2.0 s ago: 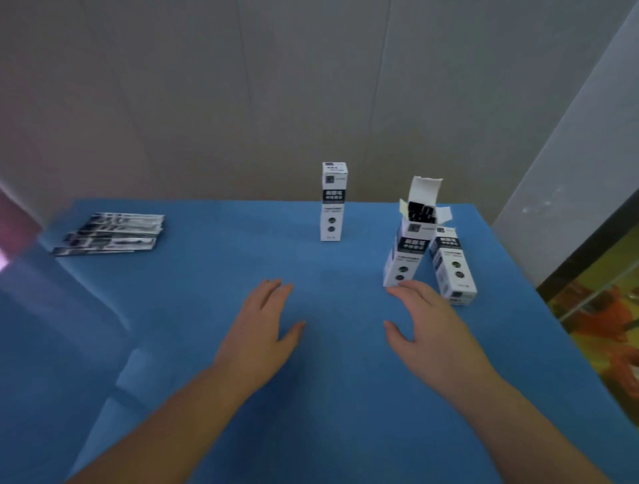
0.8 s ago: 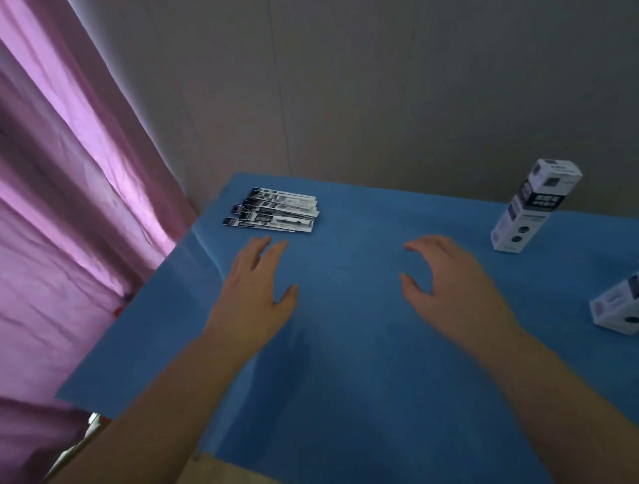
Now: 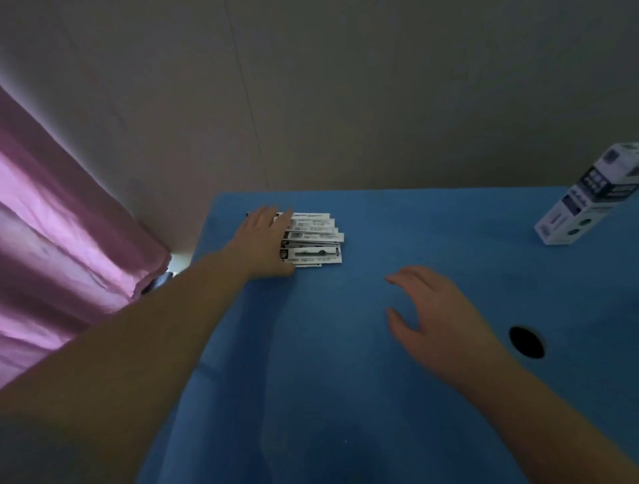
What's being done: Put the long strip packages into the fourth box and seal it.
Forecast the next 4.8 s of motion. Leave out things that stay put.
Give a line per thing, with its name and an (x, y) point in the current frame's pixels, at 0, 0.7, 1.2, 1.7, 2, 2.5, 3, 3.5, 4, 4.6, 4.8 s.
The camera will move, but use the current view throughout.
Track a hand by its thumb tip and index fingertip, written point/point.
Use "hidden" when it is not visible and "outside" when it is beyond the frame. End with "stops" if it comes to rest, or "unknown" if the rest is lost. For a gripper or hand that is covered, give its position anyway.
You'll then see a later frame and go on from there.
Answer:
stack of long strip packages: (300, 239) (306, 229) (339, 265) (419, 312) (563, 343) outside outside outside stops
left hand: (291, 267)/(285, 210) (284, 237)/(286, 231) (313, 278)/(312, 272) (388, 318)/(382, 326) (523, 351)/(517, 359) outside outside outside outside outside outside/(632, 325)
right hand: (392, 314)/(392, 281) (397, 320)/(397, 288) (440, 331)/(437, 297) (569, 370)/(556, 329) outside outside outside outside outside outside outside

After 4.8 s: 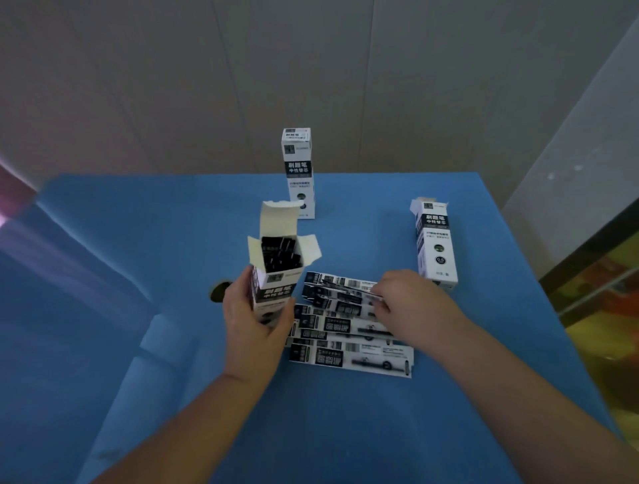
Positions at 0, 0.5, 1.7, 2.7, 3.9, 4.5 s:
white and black refill box: (276, 279) (288, 284) (290, 288) (299, 295) (305, 286) (318, 309)
pair of long strip packages: (347, 290) (414, 240) (314, 268) hidden hidden hidden
left hand: (288, 303)/(256, 269) (295, 305)/(270, 277) (297, 310)/(274, 290) (307, 318)/(278, 284) (329, 313)/(292, 237) (327, 298)/(322, 258)
right hand: (379, 300)/(393, 314) (375, 264)/(381, 260) (296, 278)/(291, 277) (300, 339)/(309, 317) (309, 274)/(322, 233) (345, 258)/(347, 268)

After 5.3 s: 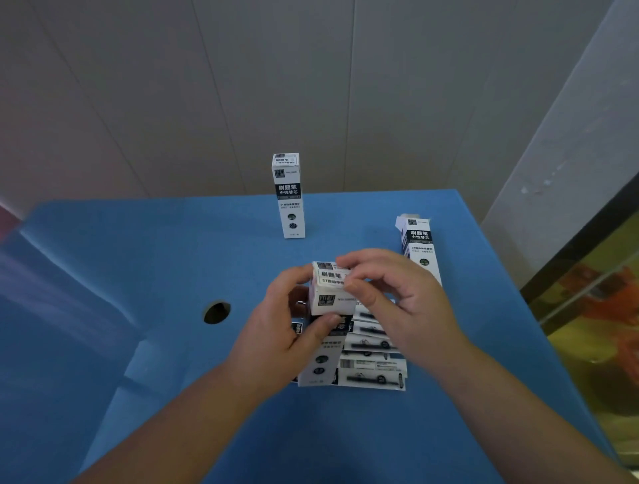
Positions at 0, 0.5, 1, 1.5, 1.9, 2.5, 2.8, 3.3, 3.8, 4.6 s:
white and black refill box: (327, 319) (337, 279) (335, 230) (349, 193) stops
white and black refill box: (419, 250) (419, 250) (419, 250) (419, 250) (419, 250) (494, 257) (547, 256) (312, 247) (118, 309) (107, 336)
pair of long strip packages: hidden hidden hidden hidden hidden hidden hidden hidden (332, 332) (374, 300)
left hand: (333, 313)/(322, 272) (364, 320)/(326, 255) (353, 257)/(336, 222) (362, 208)/(339, 182) (359, 240)/(320, 211) (448, 253)/(408, 248) (457, 269)/(439, 242) (302, 281)/(279, 246) (271, 335)/(250, 295) (274, 339)/(253, 296)
right hand: (350, 274)/(339, 275) (342, 266)/(348, 256) (418, 271)/(418, 254) (457, 319)/(456, 295) (477, 318)/(478, 295) (502, 334)/(504, 310) (515, 341)/(516, 312) (371, 338)/(371, 304) (351, 337)/(351, 334) (360, 309)/(386, 324)

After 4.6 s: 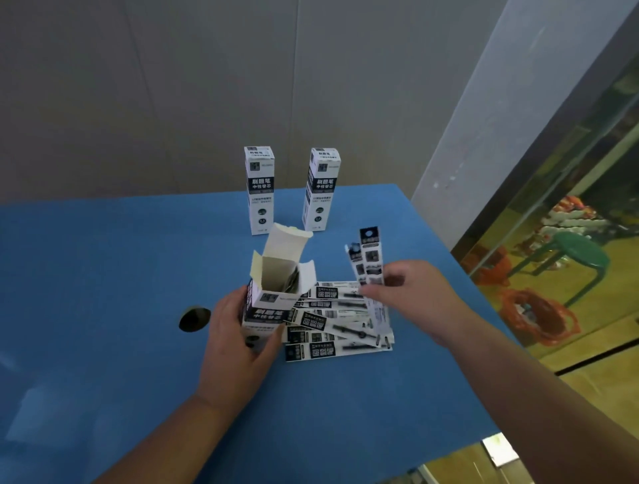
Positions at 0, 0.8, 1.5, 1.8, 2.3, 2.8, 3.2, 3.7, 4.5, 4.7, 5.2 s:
pair of long strip packages: (370, 277) (353, 208) hidden hidden hidden hidden hidden hidden hidden hidden hidden
pair of long strip packages: hidden hidden hidden (322, 321) (336, 303) (361, 275) (370, 255) (369, 197) hidden hidden hidden
right hand: (359, 288)/(383, 298) (329, 225)/(328, 226) (332, 338)/(336, 315) (338, 337)/(346, 329) (344, 316)/(364, 316) (352, 287)/(378, 295) (359, 267)/(373, 284) (318, 224)/(320, 235) (329, 315)/(353, 312) (329, 336)/(347, 319) (337, 322)/(364, 322)

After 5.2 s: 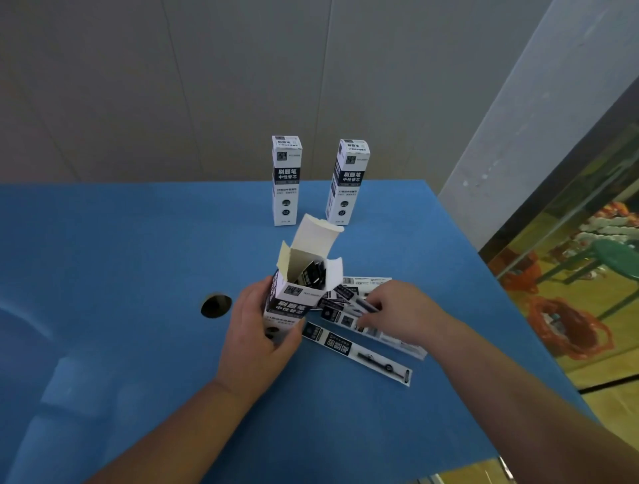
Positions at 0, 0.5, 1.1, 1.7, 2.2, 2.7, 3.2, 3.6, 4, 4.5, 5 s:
pair of long strip packages: (354, 301) (368, 281) (411, 230) (367, 210) (371, 212) (357, 243) hidden hidden hidden hidden hidden
pair of long strip packages: hidden hidden hidden hidden hidden hidden hidden hidden (356, 320) (388, 270) (406, 193)
right hand: (357, 319)/(385, 321) (364, 312)/(388, 317) (389, 249)/(393, 258) (326, 241)/(327, 243) (329, 211)/(338, 238) (320, 223)/(332, 244) (352, 232)/(354, 248) (356, 343)/(369, 314) (370, 330)/(388, 338) (377, 277)/(375, 278) (382, 207)/(372, 202)

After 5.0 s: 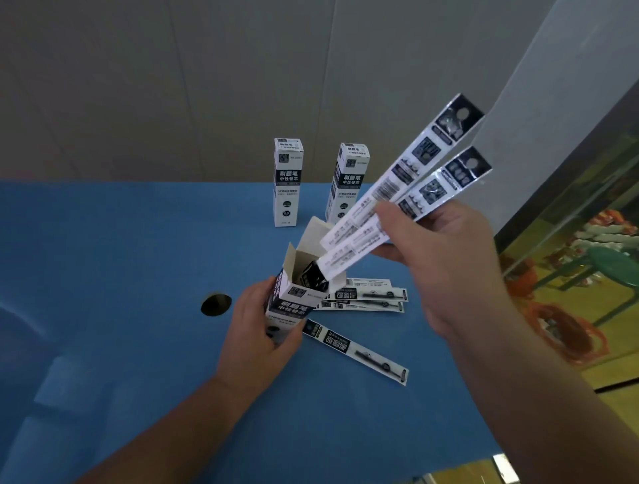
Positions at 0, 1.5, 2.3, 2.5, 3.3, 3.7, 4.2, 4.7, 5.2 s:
stack of long strip packages: (359, 314) (359, 314) (359, 314) (359, 314) (359, 314) (359, 314) (359, 314) (359, 314) (351, 296)
pair of long strip packages: hidden (350, 312) (383, 275) (391, 248) (364, 213) hidden hidden hidden hidden
right hand: (381, 207)/(371, 203) (367, 317)/(363, 311) (371, 269)/(371, 280) (380, 244)/(375, 245) (342, 216)/(341, 225) (304, 242)/(318, 229) (298, 268)/(298, 280) (347, 325)/(353, 299) (357, 314)/(356, 299)

